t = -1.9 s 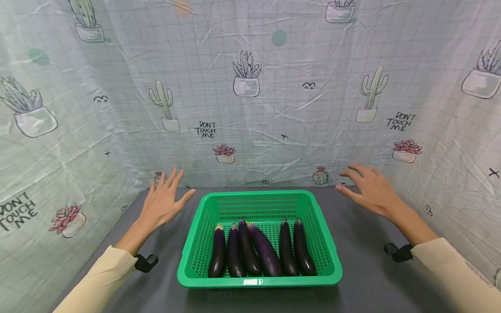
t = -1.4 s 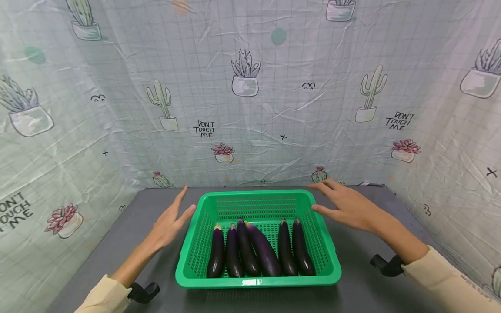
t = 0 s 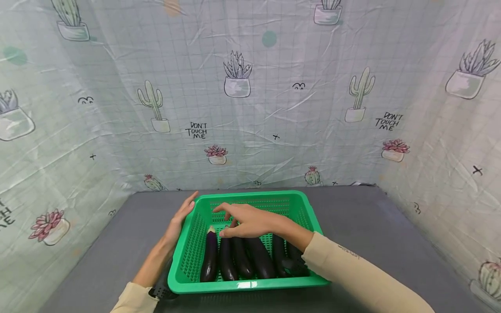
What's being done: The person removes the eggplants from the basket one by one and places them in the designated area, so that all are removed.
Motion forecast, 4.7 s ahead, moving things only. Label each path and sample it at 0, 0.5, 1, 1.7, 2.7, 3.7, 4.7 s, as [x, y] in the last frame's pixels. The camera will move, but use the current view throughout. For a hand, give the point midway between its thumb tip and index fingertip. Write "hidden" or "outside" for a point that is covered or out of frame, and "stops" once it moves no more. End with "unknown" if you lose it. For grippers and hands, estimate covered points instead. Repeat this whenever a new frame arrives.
dark purple eggplant: [210, 256] [210, 256] [210, 259] [207, 259] [206, 256] [205, 245] [211, 225]
right hand: [213, 224] [205, 232] [199, 235] [197, 243] [197, 249] [196, 236] [202, 216]

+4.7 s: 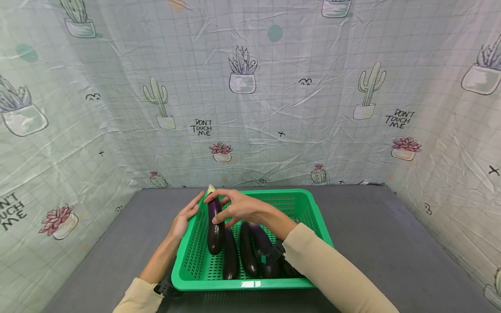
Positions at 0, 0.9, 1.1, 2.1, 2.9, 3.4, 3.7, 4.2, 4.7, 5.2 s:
dark purple eggplant: [215, 223] [223, 213] [226, 211] [241, 203] [261, 196] [275, 197] [282, 197] [289, 199] [295, 199] [301, 199]
right hand: [206, 213] [214, 204] [218, 202] [231, 193] [255, 186] [269, 186] [277, 187] [285, 190] [291, 188] [297, 187]

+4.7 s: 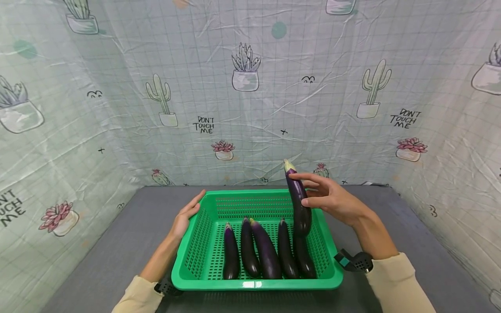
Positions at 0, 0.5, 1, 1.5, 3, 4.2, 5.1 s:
dark purple eggplant: [299, 200] [305, 199] [309, 199] [313, 199] [321, 199] [332, 196] [335, 199]
right hand: [295, 189] [301, 188] [305, 187] [308, 188] [317, 186] [327, 183] [331, 186]

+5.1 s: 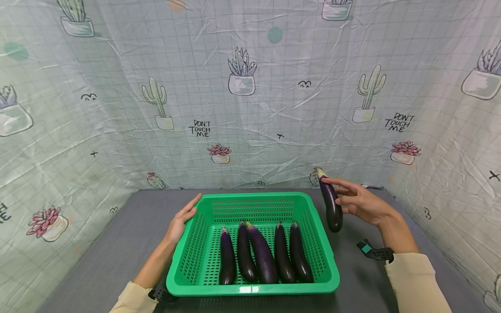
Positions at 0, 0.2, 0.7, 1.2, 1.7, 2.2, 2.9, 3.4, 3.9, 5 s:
dark purple eggplant: [331, 203] [333, 202] [335, 203] [334, 203] [334, 205] [333, 208] [332, 210] stops
right hand: [328, 190] [329, 190] [330, 190] [330, 193] [330, 196] [328, 200] [327, 201] stops

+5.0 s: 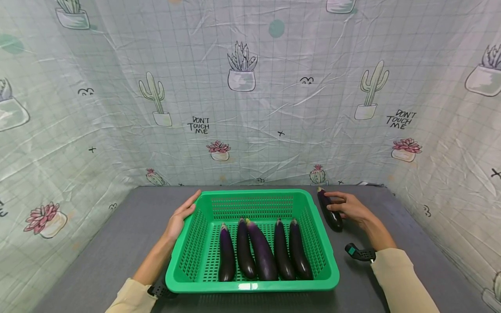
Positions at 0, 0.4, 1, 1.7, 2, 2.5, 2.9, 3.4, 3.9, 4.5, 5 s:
right hand: [325, 201] [325, 201] [326, 201] [329, 193] [327, 188] [323, 181] [318, 178] [309, 179] [293, 182] [269, 189] [247, 197]

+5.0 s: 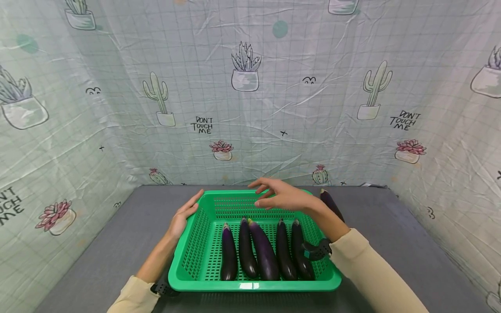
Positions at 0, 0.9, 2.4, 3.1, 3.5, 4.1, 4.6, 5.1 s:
dark purple eggplant: [229, 254] [229, 254] [227, 256] [226, 257] [224, 258] [224, 256] [223, 247] [225, 236]
right hand: [249, 196] [225, 216] [214, 246] [212, 257] [211, 260] [211, 256] [211, 244] [214, 233]

